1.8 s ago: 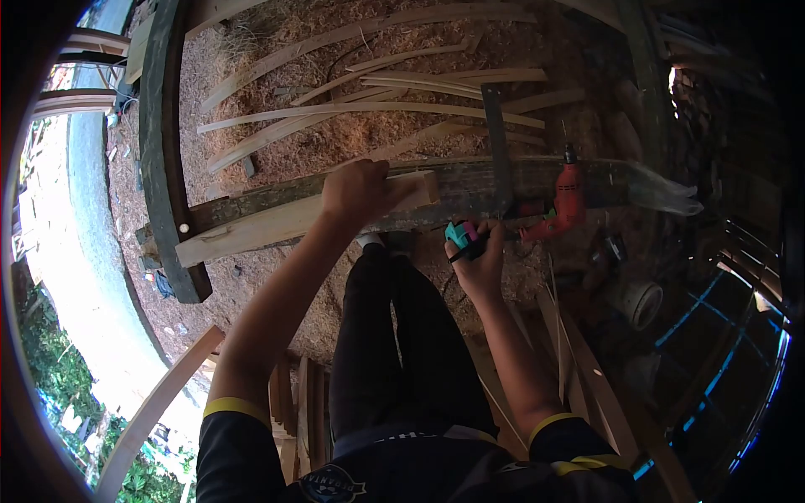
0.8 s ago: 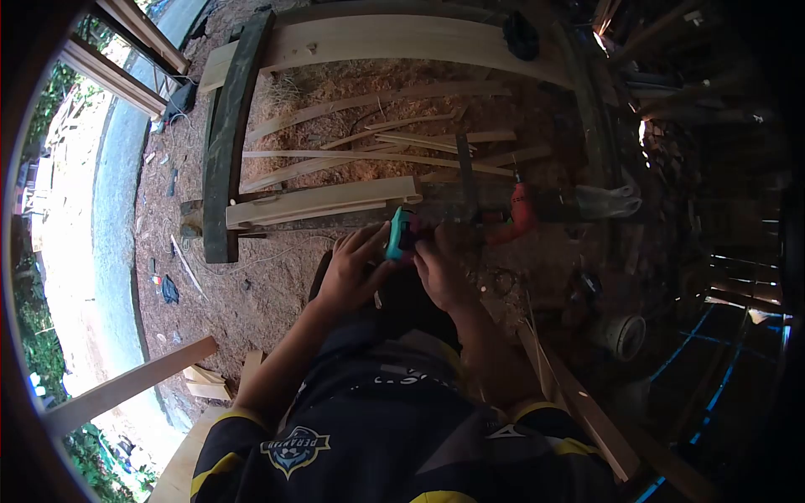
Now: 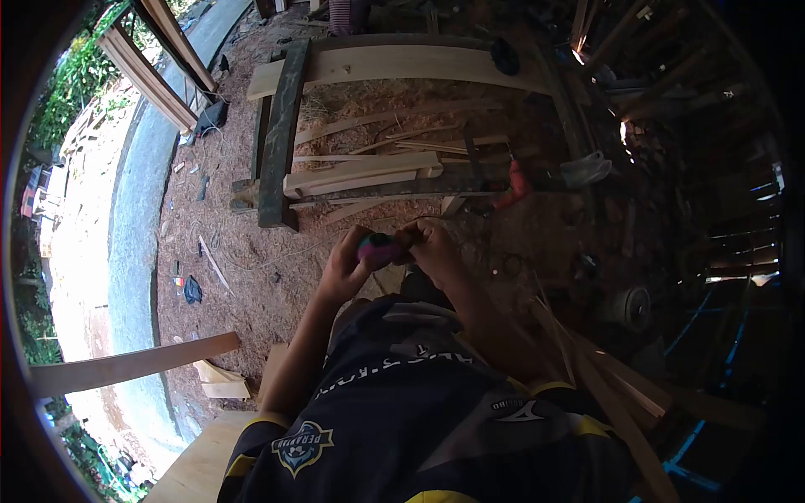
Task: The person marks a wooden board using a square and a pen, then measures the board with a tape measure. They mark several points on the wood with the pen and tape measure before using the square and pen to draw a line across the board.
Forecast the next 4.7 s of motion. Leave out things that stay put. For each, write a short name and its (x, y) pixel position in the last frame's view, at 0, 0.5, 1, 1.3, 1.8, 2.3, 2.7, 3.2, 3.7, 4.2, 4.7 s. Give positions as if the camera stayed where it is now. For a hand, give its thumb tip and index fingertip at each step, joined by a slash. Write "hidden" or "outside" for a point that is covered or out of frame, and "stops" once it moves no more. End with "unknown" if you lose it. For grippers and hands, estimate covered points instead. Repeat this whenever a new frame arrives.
teal and pink tape measure: (379, 249) (370, 271) (391, 193) (394, 170) (386, 164) (392, 161) (398, 160) (407, 159) stops
black pen: hidden (446, 263) (460, 193) (450, 171) (440, 165) (441, 164) (443, 160) (454, 164) stops
left hand: (380, 259)/(374, 236) (380, 282)/(371, 261) (407, 200)/(388, 187) (401, 176)/(394, 158) (391, 161)/(390, 146) (394, 162)/(393, 147) (402, 165)/(401, 148) (419, 158)/(409, 147) stops
right hand: (396, 234)/(396, 235) (431, 250)/(433, 251) (448, 189)/(450, 189) (441, 163)/(442, 166) (430, 163)/(431, 164) (431, 162)/(432, 160) (435, 158)/(436, 157) (447, 158)/(448, 161) (454, 157)/(455, 159) stops

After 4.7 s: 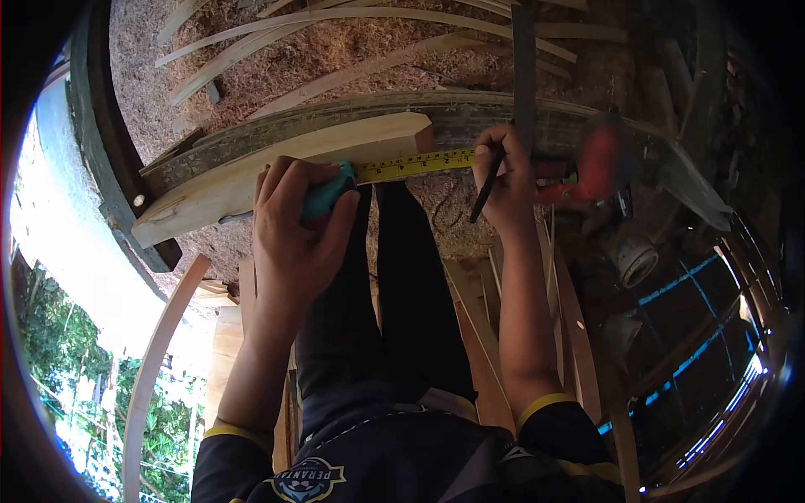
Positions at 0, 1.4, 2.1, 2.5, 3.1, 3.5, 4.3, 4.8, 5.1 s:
black pen: (487, 184) (491, 185) (459, 176) (446, 167) (440, 169) (439, 162) stops
left hand: (344, 197)/(329, 178) (335, 207)/(327, 170) (329, 206)/(323, 169) (332, 206)/(324, 168) (329, 204)/(323, 167) (327, 194)/(319, 159) unknown
right hand: (475, 143)/(476, 151) (477, 144)/(476, 145) (432, 158)/(443, 142) (418, 155)/(433, 136) (411, 155)/(426, 146) (408, 148)/(424, 141) stops

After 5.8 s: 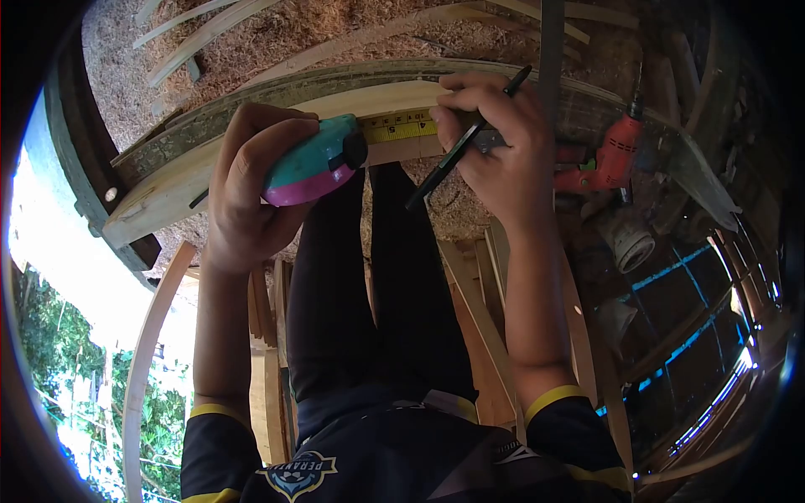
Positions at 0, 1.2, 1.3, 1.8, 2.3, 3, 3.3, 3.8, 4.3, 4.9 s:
teal and pink tape measure: (316, 161) (312, 164) (313, 167) (314, 166) (313, 163) (323, 195) (329, 209) stops
black pen: (468, 137) (465, 142) (467, 145) (468, 140) (467, 136) (472, 158) (472, 172) stops
pale curved wooden board: (304, 107) (304, 107) (304, 107) (304, 107) (304, 107) (324, 130) stops
left hand: (323, 170)/(314, 118) (327, 175)/(301, 127) (329, 177)/(305, 131) (328, 175)/(305, 131) (329, 176)/(302, 126) (340, 205)/(317, 164) (343, 214)/(323, 182) stops
right hand: (432, 116)/(446, 111) (435, 116)/(445, 106) (436, 119)/(445, 111) (438, 115)/(445, 110) (439, 114)/(442, 111) (436, 138)/(445, 114) (442, 153)/(445, 111) stops

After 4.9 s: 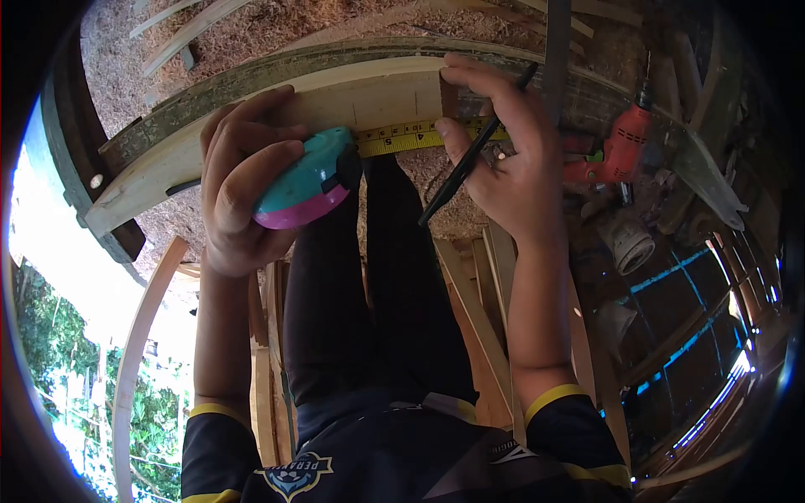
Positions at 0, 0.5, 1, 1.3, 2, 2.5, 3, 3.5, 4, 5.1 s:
black pen: (478, 145) (477, 147) (510, 166) (573, 138) (535, 134) (516, 131) (512, 129) (508, 131) (502, 170) (469, 213)
pale curved wooden board: (308, 102) (309, 102) (307, 102) (304, 103) (299, 102) (297, 103) (297, 102) (296, 102) (295, 101) (289, 101)
right hand: (442, 126)/(447, 77) (444, 125)/(448, 77) (463, 112)/(477, 67) (557, 111)/(523, 32) (418, 127)/(423, 124) (408, 127)/(407, 121) (397, 135)/(406, 121) (395, 130)/(404, 120) (393, 137)/(402, 130) (386, 149)/(390, 142)

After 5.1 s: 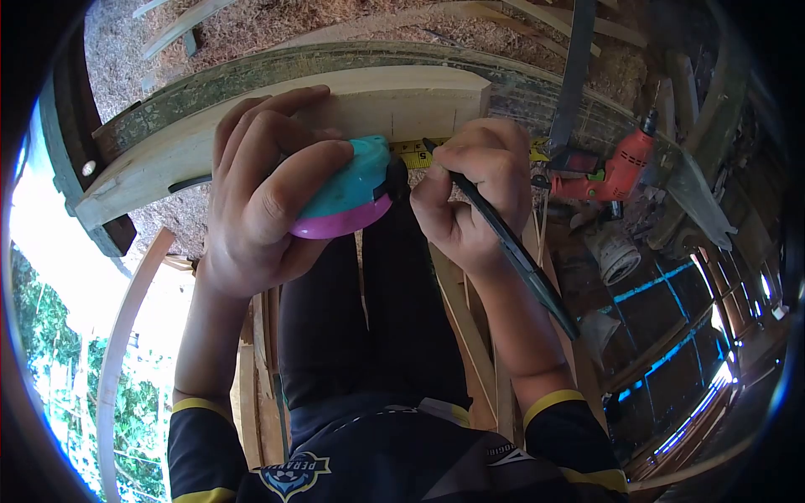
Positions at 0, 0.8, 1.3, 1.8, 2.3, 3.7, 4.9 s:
teal and pink tape measure: (347, 189) (347, 187) (347, 187) (347, 188) (348, 187) (324, 353) outside
black pen: (503, 235) (503, 232) (505, 228) (509, 225) (512, 225) (527, 344) outside
pale curved wooden board: (336, 104) (337, 104) (337, 104) (337, 104) (337, 104) (214, 139) (214, 139)
left hand: (355, 198)/(348, 138) (353, 199)/(350, 137) (354, 199)/(349, 136) (355, 201)/(348, 138) (352, 200)/(349, 138) (332, 346)/(316, 359) outside
right hand: (421, 164)/(436, 161) (423, 151)/(441, 151) (422, 148)/(441, 149) (424, 157)/(437, 152) (429, 148)/(446, 148) (521, 288)/(529, 295) outside

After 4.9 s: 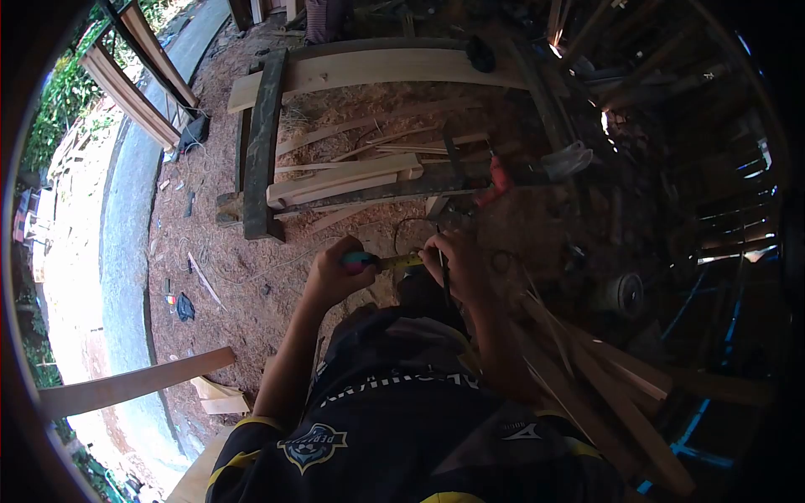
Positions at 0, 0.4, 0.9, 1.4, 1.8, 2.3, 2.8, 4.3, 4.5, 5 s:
teal and pink tape measure: (358, 262) (377, 230) (390, 175) (377, 162) (378, 155) (402, 158) (426, 168) (430, 150) stops
black pen: (445, 274) (471, 248) (446, 172) (437, 164) (436, 162) (422, 166) (446, 169) (446, 154) stops
left hand: (374, 270)/(361, 254) (391, 239)/(379, 223) (399, 179)/(389, 165) (382, 170)/(376, 153) (383, 161)/(378, 146) (395, 161)/(396, 156) (385, 163)/(391, 167) (382, 163)/(379, 161) stops
right hand: (425, 256)/(432, 251) (451, 234)/(453, 222) (433, 173)/(432, 162) (424, 162)/(427, 151) (423, 159)/(427, 150) (405, 170)/(408, 155) (428, 178)/(427, 160) (427, 162)/(428, 143) stops

